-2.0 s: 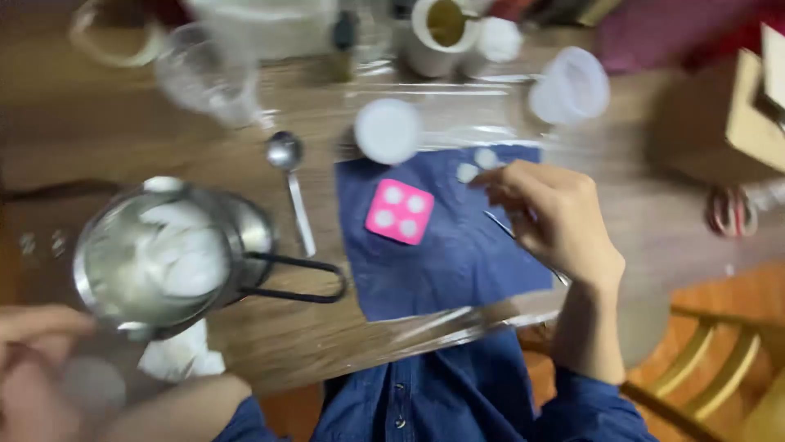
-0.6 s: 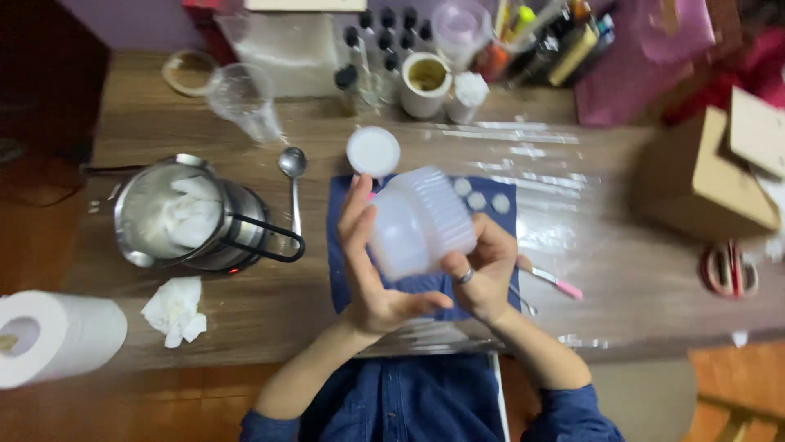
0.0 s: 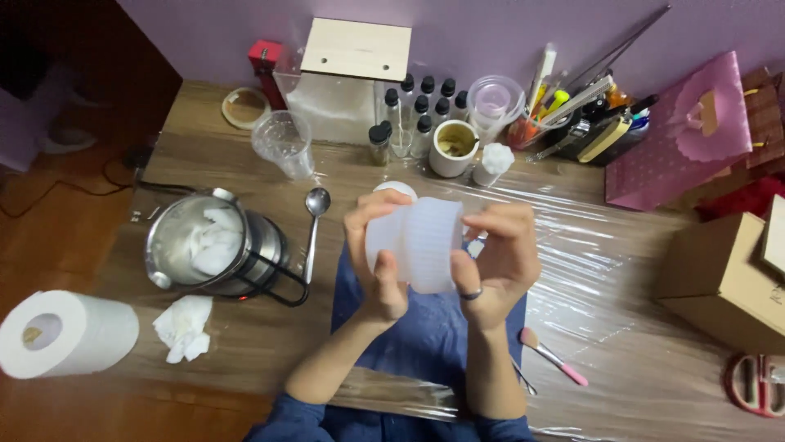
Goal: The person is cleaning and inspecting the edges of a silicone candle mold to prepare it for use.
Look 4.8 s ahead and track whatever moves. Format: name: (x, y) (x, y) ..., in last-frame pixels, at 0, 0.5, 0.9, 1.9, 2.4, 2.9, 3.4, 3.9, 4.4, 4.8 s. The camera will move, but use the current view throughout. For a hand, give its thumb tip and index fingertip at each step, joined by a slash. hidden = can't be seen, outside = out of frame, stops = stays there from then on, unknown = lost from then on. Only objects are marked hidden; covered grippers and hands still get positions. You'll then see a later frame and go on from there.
translucent ribbed silicone candle mold: (417, 246) (424, 244) (425, 248) (429, 256) (402, 231) (399, 225) (396, 249) (409, 232) (389, 218) (375, 218)
left hand: (382, 260)/(394, 212) (404, 271)/(418, 243) (413, 271)/(426, 254) (432, 335)/(442, 233) (355, 268)/(346, 155) (323, 241)/(387, 185) (311, 268)/(367, 239) (332, 248)/(368, 258) (309, 216)/(349, 228) (289, 219)/(333, 223)
right hand: (451, 250)/(471, 217) (490, 263)/(461, 177) (486, 275)/(482, 178) (472, 231)/(479, 153) (467, 250)/(425, 172) (417, 296)/(453, 202) (413, 302)/(432, 236) (442, 288)/(459, 236) (394, 285)/(426, 218) (421, 228)/(401, 222)

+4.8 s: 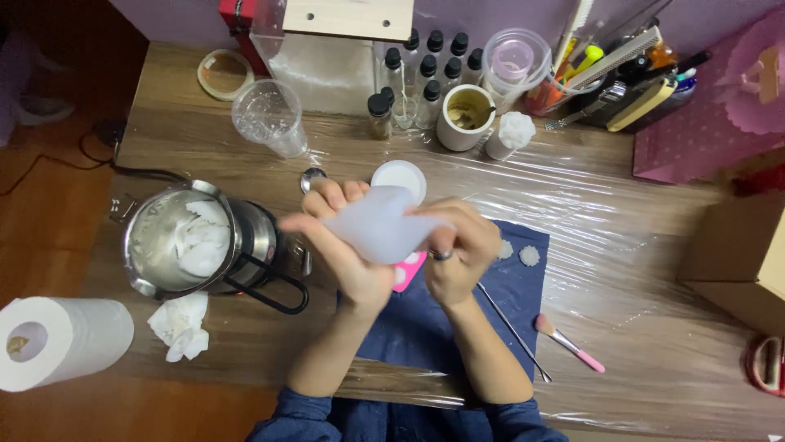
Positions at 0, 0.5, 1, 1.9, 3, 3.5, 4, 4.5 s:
translucent ribbed silicone candle mold: (380, 225) (454, 187) (444, 170) (422, 134) (448, 178) (404, 212) (405, 217) (423, 232)
left hand: (278, 228)/(331, 225) (392, 183)/(415, 159) (393, 162)/(412, 155) (377, 189)/(351, 117) (381, 230)/(421, 173) (371, 181)/(441, 138) (372, 202)/(432, 179) (427, 277)/(419, 192)
right hand: (436, 240)/(410, 222) (515, 197)/(514, 142) (509, 157)/(484, 133) (459, 169)/(451, 136) (451, 182)/(453, 185) (430, 213)/(416, 220) (447, 225)/(417, 234) (433, 241)/(437, 248)

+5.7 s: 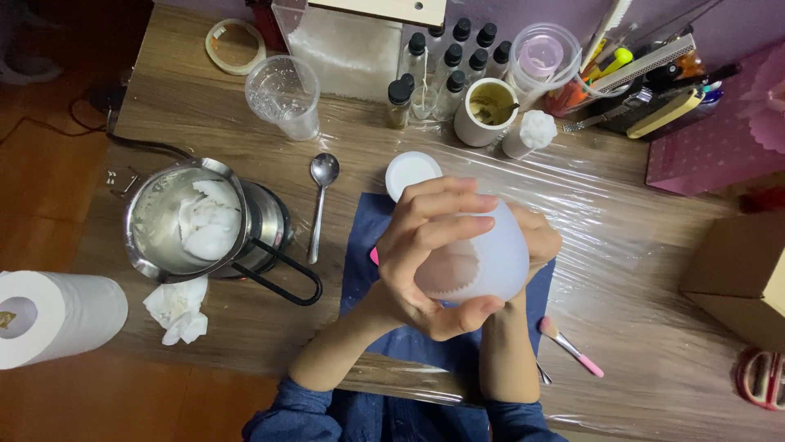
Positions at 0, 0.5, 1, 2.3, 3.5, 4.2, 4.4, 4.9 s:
translucent ribbed silicone candle mold: (476, 250) (487, 258) (427, 209) (428, 247) (489, 255) (508, 245) (508, 228) (493, 219)
left hand: (496, 301)/(486, 225) (474, 324)/(459, 221) (395, 219)/(433, 151) (414, 337)/(423, 219) (457, 255)/(490, 185) (481, 256)/(495, 180) (484, 247)/(474, 164) (481, 246)/(464, 169)
right hand: (456, 257)/(470, 251) (452, 265)/(465, 250) (529, 258)/(508, 236) (440, 278)/(453, 223) (468, 215)/(481, 216) (519, 234)/(532, 221) (551, 217)/(553, 198) (494, 250)/(547, 183)

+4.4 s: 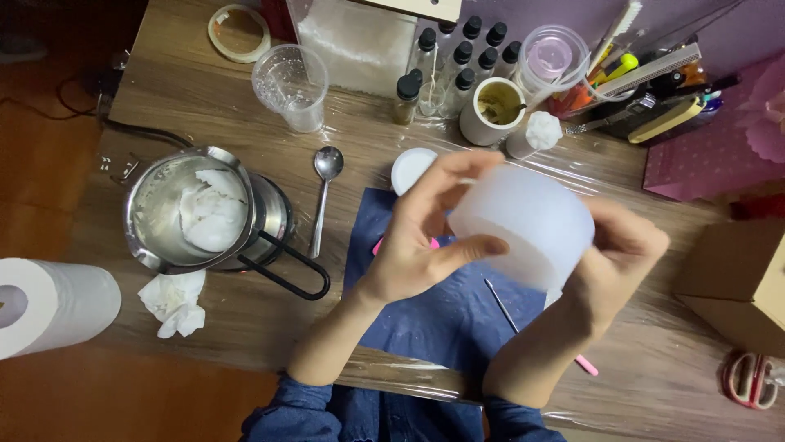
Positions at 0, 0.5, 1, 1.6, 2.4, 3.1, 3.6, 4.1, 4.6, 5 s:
translucent ribbed silicone candle mold: (522, 228) (513, 219) (516, 219) (509, 228) (481, 253) (553, 207) (565, 199) (580, 194) (583, 198) (556, 208)
left hand: (505, 248)/(494, 163) (503, 246)/(488, 168) (504, 247)/(470, 177) (488, 238)/(464, 202) (471, 248)/(438, 258) (528, 288)/(472, 319) (516, 274)/(512, 289) (518, 269)/(460, 310) (514, 256)/(473, 291) (542, 302)/(494, 274)
right hand: (562, 218)/(565, 200) (511, 251)/(566, 185) (510, 244)/(563, 193) (516, 267)/(554, 208) (473, 243)/(516, 235) (570, 281)/(584, 215) (555, 275)/(592, 213) (545, 261)/(602, 206) (532, 262)/(609, 215) (573, 297)/(590, 220)

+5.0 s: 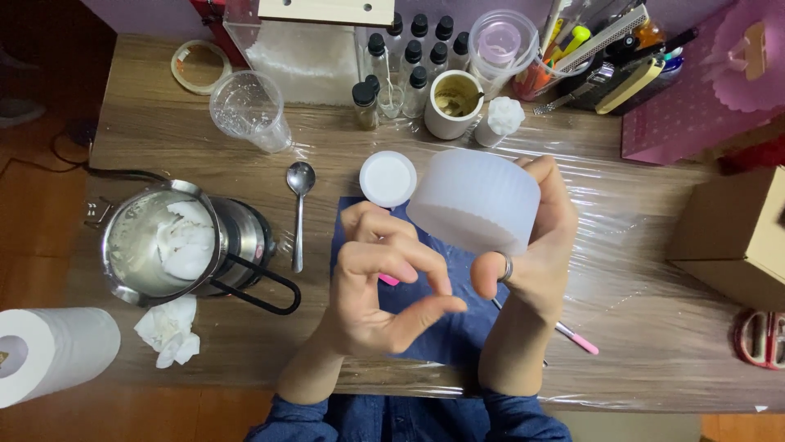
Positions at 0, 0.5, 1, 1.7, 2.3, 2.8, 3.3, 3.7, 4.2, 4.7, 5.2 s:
translucent ribbed silicone candle mold: (475, 200) (472, 205) (500, 187) (481, 197) (425, 253) (421, 256) (427, 268) (436, 266) (434, 260) (458, 215) (372, 175)
left hand: (463, 296)/(404, 275) (469, 314)/(429, 312) (73, 246)/(77, 232) (385, 252)/(330, 176) (402, 278)/(417, 197) (390, 262)/(424, 201) (388, 249)/(428, 229) (409, 231)/(441, 219) (385, 232)/(422, 209) (470, 261)/(441, 184) (362, 191)/(347, 137)
right hand: (491, 287)/(517, 207) (491, 299)/(513, 210) (511, 258)/(545, 170) (541, 226)/(517, 166) (471, 253)/(446, 197) (468, 237)/(450, 216) (492, 235)/(452, 237) (509, 219)/(473, 240) (480, 264)/(459, 229) (483, 225)/(513, 213) (589, 304)/(584, 304)

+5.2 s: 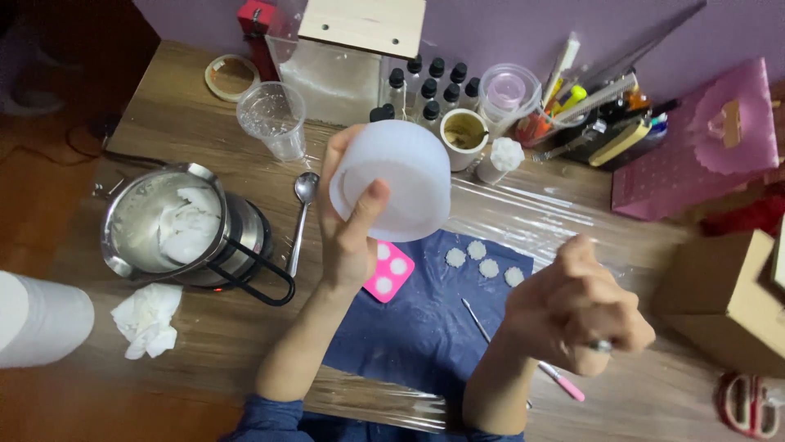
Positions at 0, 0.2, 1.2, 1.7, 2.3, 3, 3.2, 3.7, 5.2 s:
translucent ribbed silicone candle mold: (391, 179) (396, 188) (485, 224) (431, 195) (442, 190) (447, 192) (449, 199) (457, 210) (439, 270)
left hand: (383, 189)/(371, 145) (376, 188)/(383, 141) (424, 201)/(476, 183) (375, 158)/(420, 147) (390, 169)/(435, 138) (399, 180)/(440, 155) (401, 183)/(445, 159) (437, 230)/(439, 191) (446, 212)/(453, 175)
right hand: (588, 325)/(582, 328) (554, 319)/(513, 249) (559, 201)/(532, 153) (434, 213)/(489, 197) (413, 225)/(483, 181) (428, 224)/(471, 201) (439, 216)/(463, 222) (457, 228)/(475, 217) (444, 306)/(439, 204)

